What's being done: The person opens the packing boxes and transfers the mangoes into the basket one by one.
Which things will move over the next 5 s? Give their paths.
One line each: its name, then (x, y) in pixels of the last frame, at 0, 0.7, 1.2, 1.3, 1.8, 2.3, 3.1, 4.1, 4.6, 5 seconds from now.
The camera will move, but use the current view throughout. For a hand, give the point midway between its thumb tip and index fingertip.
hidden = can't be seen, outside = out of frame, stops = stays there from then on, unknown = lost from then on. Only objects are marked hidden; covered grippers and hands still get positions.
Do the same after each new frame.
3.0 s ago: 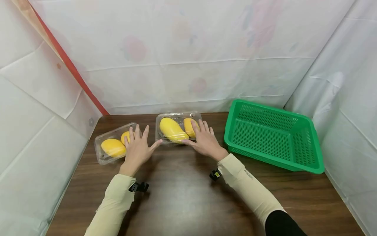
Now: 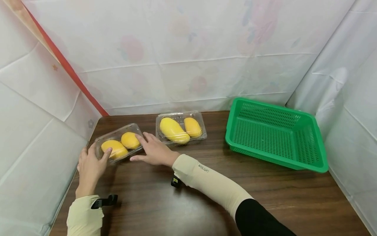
clear plastic clamshell box: (120, 144) (119, 143) (119, 143) (119, 143) (119, 144) (120, 146) (120, 142) (142, 142) (153, 146) (167, 151)
yellow mango: (130, 140) (130, 140) (129, 139) (130, 140) (130, 140) (131, 143) (132, 139) (153, 140) (164, 143) (178, 149)
left hand: (95, 146) (91, 147) (91, 147) (91, 147) (92, 148) (92, 149) (90, 145) (112, 144) (125, 147) (139, 152)
right hand: (127, 146) (126, 145) (127, 143) (127, 142) (128, 142) (129, 144) (130, 141) (154, 144) (166, 148) (180, 154)

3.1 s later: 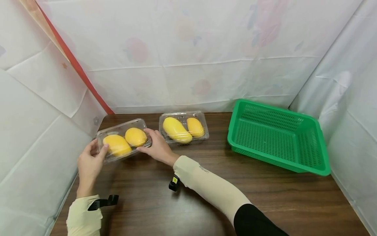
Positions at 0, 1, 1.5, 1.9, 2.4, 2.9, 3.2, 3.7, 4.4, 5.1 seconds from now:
clear plastic clamshell box: (124, 140) (145, 140) (156, 144) (169, 150) (180, 156) (185, 162) stops
yellow mango: (136, 137) (157, 138) (167, 142) (180, 148) (191, 154) (195, 161) stops
left hand: (95, 142) (116, 142) (129, 144) (142, 150) (154, 155) (160, 161) (162, 162) stops
right hand: (134, 139) (157, 142) (169, 147) (183, 153) (194, 160) (197, 167) (197, 168) (198, 168) (202, 172) (203, 177)

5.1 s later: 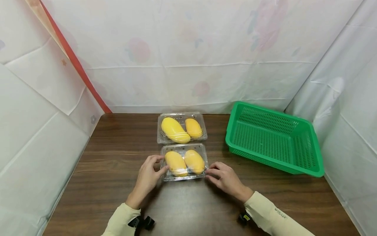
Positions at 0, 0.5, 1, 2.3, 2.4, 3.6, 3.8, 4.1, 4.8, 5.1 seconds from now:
left hand: (161, 163) (167, 172) (182, 186) (197, 179) (198, 179) (200, 180) (201, 180) (200, 180) (181, 178) (173, 176)

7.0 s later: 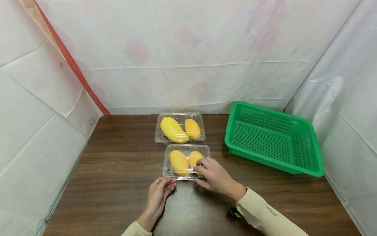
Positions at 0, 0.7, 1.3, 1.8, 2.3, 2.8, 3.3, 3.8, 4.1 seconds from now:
right hand: (188, 176) (172, 178) (170, 178) (170, 178) (170, 175) (171, 174) (171, 173) (174, 175) (175, 163)

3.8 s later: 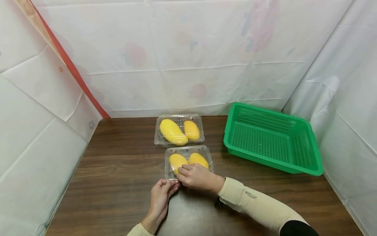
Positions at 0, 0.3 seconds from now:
right hand: (174, 177) (175, 164)

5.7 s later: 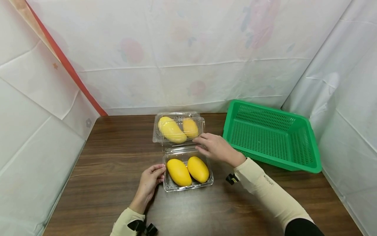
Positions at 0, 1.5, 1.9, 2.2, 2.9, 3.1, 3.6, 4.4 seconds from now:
right hand: (190, 146) (185, 170) stops

